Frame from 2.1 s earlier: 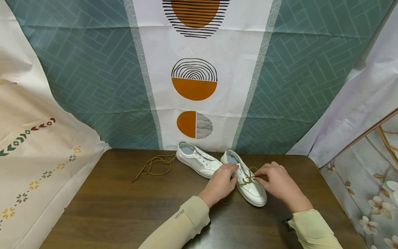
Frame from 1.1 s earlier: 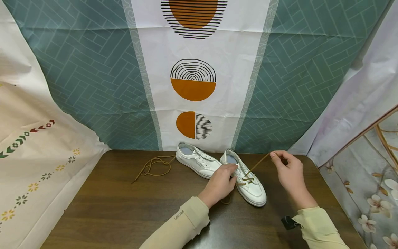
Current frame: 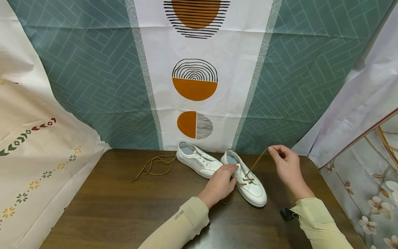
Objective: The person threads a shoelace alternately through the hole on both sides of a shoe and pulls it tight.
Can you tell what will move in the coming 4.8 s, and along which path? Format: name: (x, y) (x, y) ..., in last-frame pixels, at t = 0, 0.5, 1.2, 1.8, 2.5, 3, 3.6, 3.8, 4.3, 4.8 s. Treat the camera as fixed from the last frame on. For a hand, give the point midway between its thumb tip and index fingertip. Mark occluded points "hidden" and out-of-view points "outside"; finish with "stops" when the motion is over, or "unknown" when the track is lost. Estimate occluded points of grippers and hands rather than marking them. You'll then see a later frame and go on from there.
brown shoelace: (250, 172) (246, 172) (246, 175) (225, 193) (234, 182) (247, 170) (253, 168) (260, 171) (274, 167) (276, 166)
left hand: (236, 172) (235, 173) (233, 172) (213, 170) (206, 179) (206, 179) (211, 177) (215, 175) (224, 175) (229, 171)
right hand: (268, 149) (250, 146) (244, 155) (229, 175) (219, 194) (223, 179) (265, 143) (275, 136) (306, 121) (317, 114)

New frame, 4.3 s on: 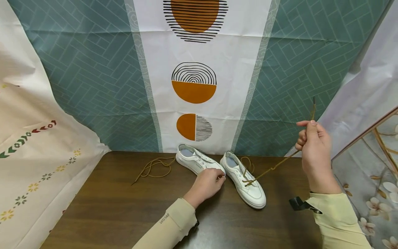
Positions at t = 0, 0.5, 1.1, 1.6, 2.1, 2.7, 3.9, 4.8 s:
brown shoelace: (272, 168) (274, 167) (262, 185) (252, 180) stops
left hand: (223, 177) (228, 173) (242, 172) (244, 174) (245, 179) (246, 179) (246, 177) (238, 168)
right hand: (303, 123) (314, 116) (276, 139) (258, 164) (252, 177) (250, 178) (253, 177) (254, 178)

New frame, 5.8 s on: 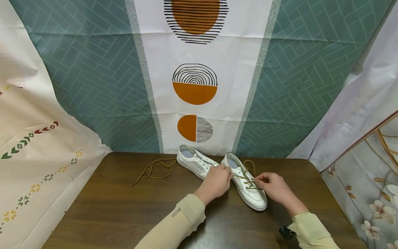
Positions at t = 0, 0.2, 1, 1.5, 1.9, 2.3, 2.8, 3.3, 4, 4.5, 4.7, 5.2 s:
brown shoelace: (249, 180) (248, 179) (246, 178) (244, 177) (241, 176) (242, 177) (242, 178) (243, 180) (235, 184) (237, 188) (238, 189) (241, 187)
left hand: (229, 177) (227, 169) (224, 160) (210, 156) (201, 154) (200, 154) (210, 156) (223, 177) (222, 168) (225, 166) (227, 170) (233, 176)
right hand: (254, 181) (252, 183) (254, 181) (255, 186) (255, 187) (255, 187) (255, 187) (254, 182) (238, 169) (241, 174) stops

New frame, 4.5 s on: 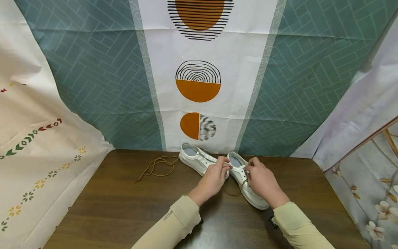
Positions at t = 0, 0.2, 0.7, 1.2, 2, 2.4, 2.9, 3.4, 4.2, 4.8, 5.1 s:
brown shoelace: (240, 187) (240, 187) (244, 186) (246, 188) (247, 189) (248, 188) (249, 182) (249, 181) (249, 178) (251, 173) (251, 174)
left hand: (228, 165) (229, 168) (236, 175) (237, 179) (239, 180) (239, 169) (238, 171) stops
right hand: (244, 173) (245, 173) (243, 175) (243, 176) (243, 176) (243, 174) (251, 163) (254, 159) (251, 181) (263, 154) (265, 153)

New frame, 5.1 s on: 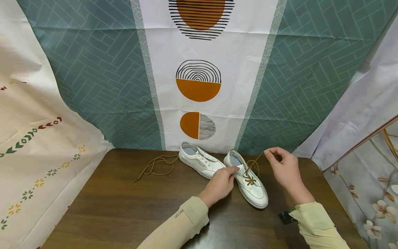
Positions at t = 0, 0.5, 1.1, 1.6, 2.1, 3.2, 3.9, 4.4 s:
brown shoelace: (251, 173) (247, 169) (243, 181) (245, 179) (247, 178) (247, 178) stops
left hand: (235, 172) (234, 172) (234, 172) (235, 173) (235, 173) (236, 172) (243, 165) (247, 176)
right hand: (264, 152) (240, 177) (255, 162) (259, 161) (275, 140) (290, 136) (252, 159) (250, 173)

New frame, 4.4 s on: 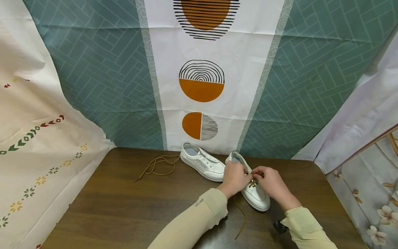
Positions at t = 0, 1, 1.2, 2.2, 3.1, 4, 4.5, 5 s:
left hand: (249, 177) (247, 177) (247, 177) (248, 175) (243, 166) (238, 170) (238, 169) (238, 160)
right hand: (252, 175) (253, 177) (253, 176) (252, 175) (254, 175) (257, 182) (256, 186) (256, 186)

